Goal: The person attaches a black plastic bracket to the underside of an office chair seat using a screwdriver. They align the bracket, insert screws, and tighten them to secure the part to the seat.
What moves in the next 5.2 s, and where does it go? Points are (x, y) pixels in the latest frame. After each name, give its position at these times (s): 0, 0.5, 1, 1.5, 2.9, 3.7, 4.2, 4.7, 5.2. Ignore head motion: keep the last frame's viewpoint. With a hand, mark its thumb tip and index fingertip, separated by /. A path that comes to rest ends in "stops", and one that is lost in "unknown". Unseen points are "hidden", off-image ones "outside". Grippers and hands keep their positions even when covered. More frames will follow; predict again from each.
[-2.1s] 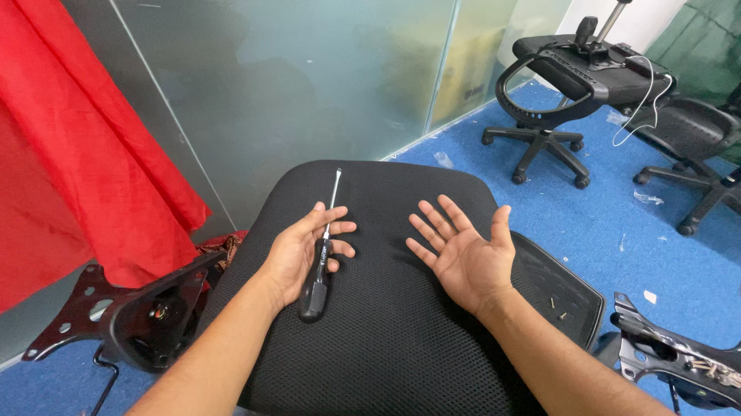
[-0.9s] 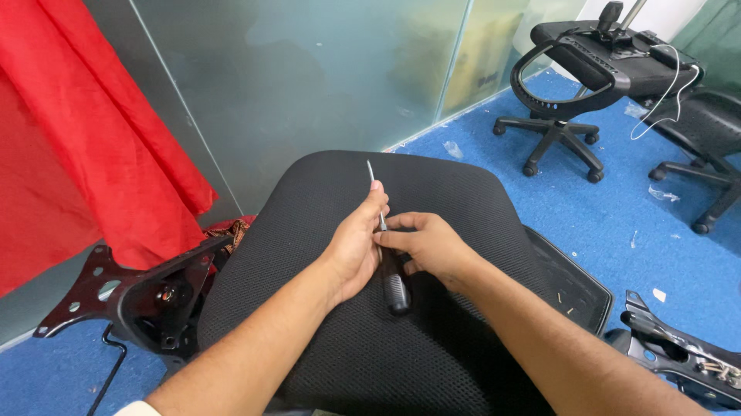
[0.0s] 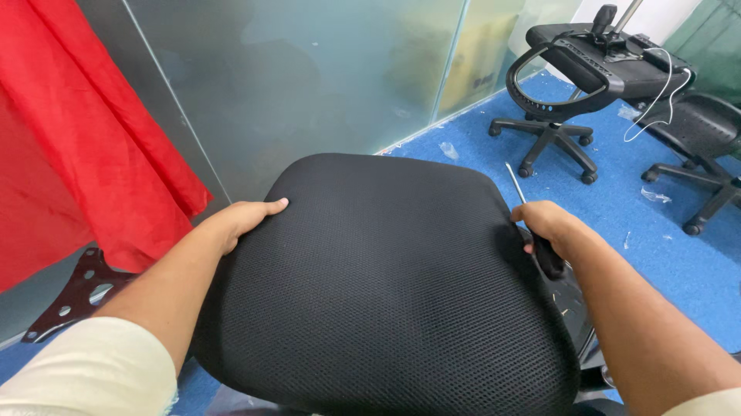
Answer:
black-handled screwdriver: (535, 226) (531, 246) (530, 227) (543, 167) (552, 252) (527, 257) (516, 325) (535, 350) (532, 221)
black office chair seat cushion: (384, 283) (387, 282) (385, 255) (394, 147) (389, 274) (368, 284) (368, 286) (352, 273) (362, 266)
left hand: (285, 201)/(273, 219) (288, 205)/(277, 228) (286, 175)/(280, 197) (286, 115)/(276, 127) (235, 246)/(247, 220) (257, 235)/(266, 224) (318, 204)/(317, 187) (424, 289)/(405, 239) (411, 272)/(396, 241)
right hand: (512, 214)/(520, 226) (497, 222)/(506, 253) (499, 196)/(501, 228) (512, 131)/(511, 150) (529, 246)/(517, 247) (516, 265)/(506, 280) (477, 310)/(457, 325) (505, 320)/(508, 351) (481, 195)/(502, 210)

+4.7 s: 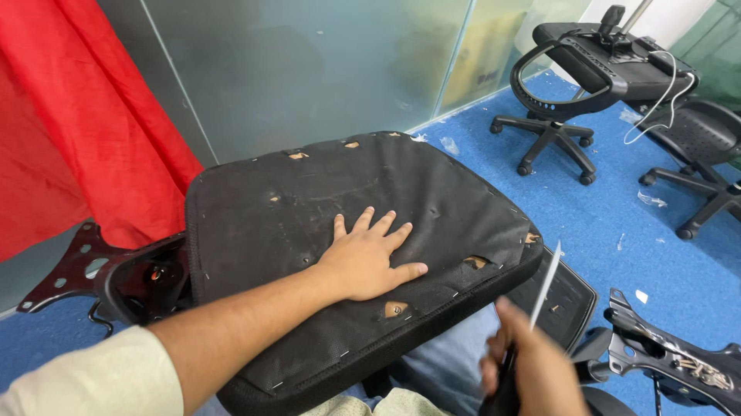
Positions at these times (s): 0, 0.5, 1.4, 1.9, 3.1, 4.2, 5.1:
black-handled screwdriver: (527, 335) (530, 215) (558, 329) (490, 172) (587, 243) (584, 280) (407, 244)
black office chair seat cushion: (353, 254) (362, 249) (366, 263) (367, 269) (403, 266) (415, 286) (413, 286)
black plastic armrest bracket with lattice: (145, 275) (145, 275) (145, 275) (145, 275) (145, 275) (145, 275) (178, 264)
left hand: (423, 272)/(406, 224) (412, 255)/(397, 225) (336, 231)/(333, 207) (324, 225)/(321, 220) (268, 195)/(260, 191) (306, 199)/(291, 193) (165, 248)/(141, 242)
right hand: (500, 305)/(501, 335) (482, 187)/(501, 203) (527, 292)/(530, 330) (479, 173)/(470, 168) (563, 233)/(578, 244) (531, 257)/(556, 295) (380, 229)/(380, 240)

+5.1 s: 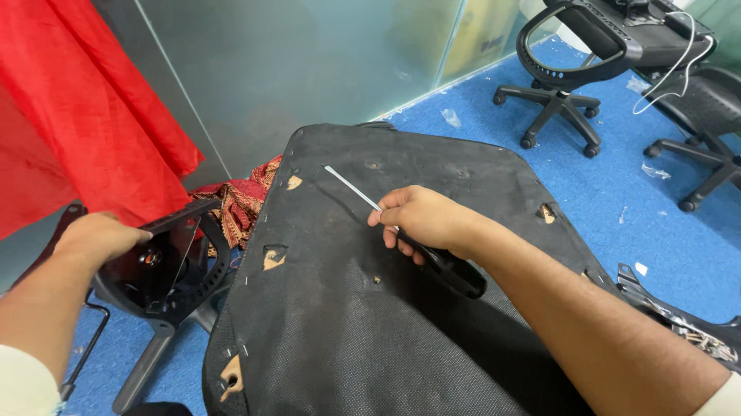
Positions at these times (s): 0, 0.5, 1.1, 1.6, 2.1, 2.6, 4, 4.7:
black-handled screwdriver: (405, 236) (401, 234) (401, 232) (399, 232) (398, 230) (377, 238) (284, 267) (296, 246)
black plastic armrest bracket with lattice: (162, 257) (162, 258) (155, 261) (176, 249) (196, 259) (221, 200) (228, 256) (237, 238)
left hand: (148, 238)/(122, 232) (155, 253)/(130, 258) (116, 257)/(111, 263) (153, 277)/(150, 253) (180, 291)/(176, 269) (207, 259)/(183, 224) (270, 240)/(283, 261) (231, 221)/(251, 256)
right hand: (376, 220)/(376, 232) (377, 218)/(371, 229) (379, 215)/(372, 227) (380, 214)/(371, 226) (379, 213)/(368, 221) (344, 223)/(335, 232) (239, 222)/(250, 252) (253, 203)/(268, 233)

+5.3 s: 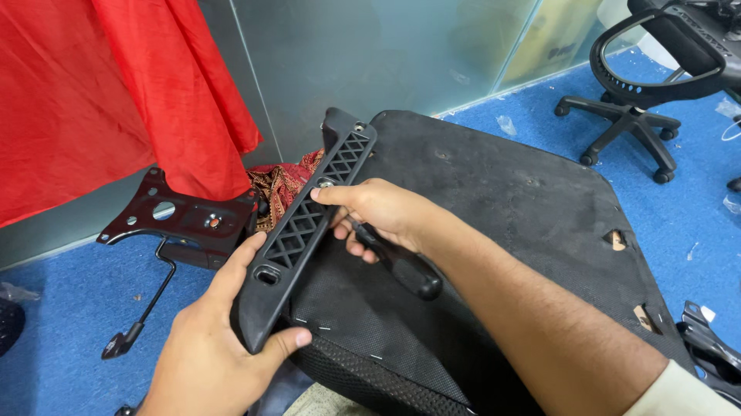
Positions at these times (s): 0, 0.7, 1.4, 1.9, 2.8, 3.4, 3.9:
black-handled screwdriver: (364, 232) (420, 193) (366, 191) (658, 245) (676, 240) (373, 178) (378, 177)
black office chair seat cushion: (469, 266) (469, 266) (469, 266) (464, 271) (460, 274) (458, 254) (458, 254)
left hand: (308, 335)/(262, 232) (316, 319)/(265, 225) (297, 227)/(301, 232) (300, 186)/(323, 228) (299, 202)/(315, 224) (303, 199)/(318, 224) (302, 190)/(329, 209)
right hand: (315, 193)/(332, 229) (384, 204)/(387, 207) (362, 223)/(342, 191) (600, 230)/(632, 257) (619, 234)/(638, 239) (364, 210)/(352, 171) (377, 210)/(363, 170)

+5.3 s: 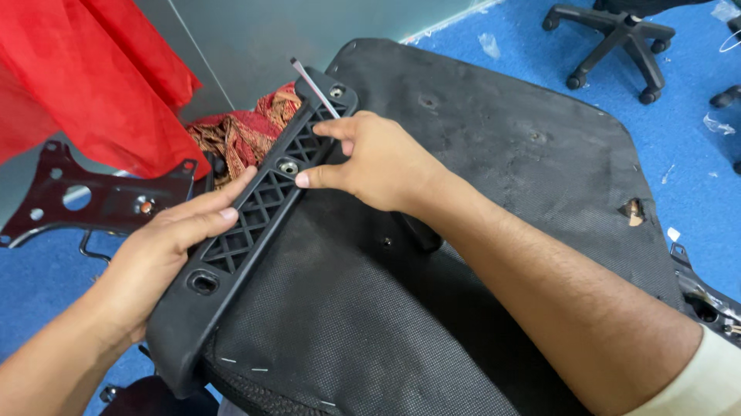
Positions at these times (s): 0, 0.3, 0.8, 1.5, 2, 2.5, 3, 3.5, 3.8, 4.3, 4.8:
black-handled screwdriver: (359, 148) (354, 145) (352, 146) (388, 146) (388, 142) (392, 158) (383, 141) (368, 166) stops
black plastic armrest bracket with lattice: (255, 214) (257, 216) (254, 221) (252, 229) (250, 237) (240, 250) (248, 232) (253, 226) (255, 227) stops
left hand: (231, 215)/(257, 181) (226, 224)/(252, 185) (222, 226)/(247, 188) (274, 173)/(291, 197) (260, 169)/(281, 202) (252, 178)/(279, 201) (264, 166)/(285, 198) (269, 157)/(288, 189) (272, 158)/(294, 180) (281, 165)/(292, 176) (279, 170)/(295, 162)
right hand: (303, 187)/(321, 128) (301, 188)/(318, 129) (301, 192)/(319, 132) (337, 143)/(354, 101) (334, 146)/(354, 99) (328, 151)/(352, 98) (327, 147)/(340, 130) (294, 211)/(346, 146) (293, 216)/(346, 145) (296, 219)/(347, 149) (298, 220)/(349, 151)

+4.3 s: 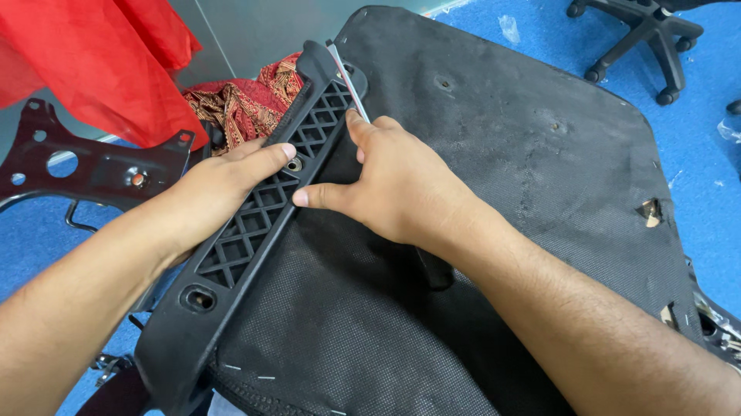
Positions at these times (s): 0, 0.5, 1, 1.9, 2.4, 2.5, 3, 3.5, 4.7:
black-handled screwdriver: (382, 159) (382, 157) (385, 157) (357, 216) (331, 206) (323, 200) (310, 205) (362, 184) (383, 158)
black plastic armrest bracket with lattice: (257, 217) (257, 217) (257, 217) (254, 215) (252, 217) (249, 215) (239, 225) (296, 201) (325, 165)
left hand: (286, 147)/(295, 159) (284, 153)/(300, 144) (284, 149)/(306, 147) (287, 158)/(292, 108) (305, 184)/(327, 139) (306, 195)/(325, 135) (327, 212)/(318, 140) (381, 191)/(367, 127) (394, 159)/(399, 118)
right hand: (300, 208)/(359, 134) (302, 210)/(361, 136) (303, 212)/(362, 132) (323, 226)/(363, 143) (296, 216)/(342, 205) (301, 216)/(336, 206) (409, 214)/(422, 201) (654, 243)/(645, 240) (730, 350)/(726, 352)

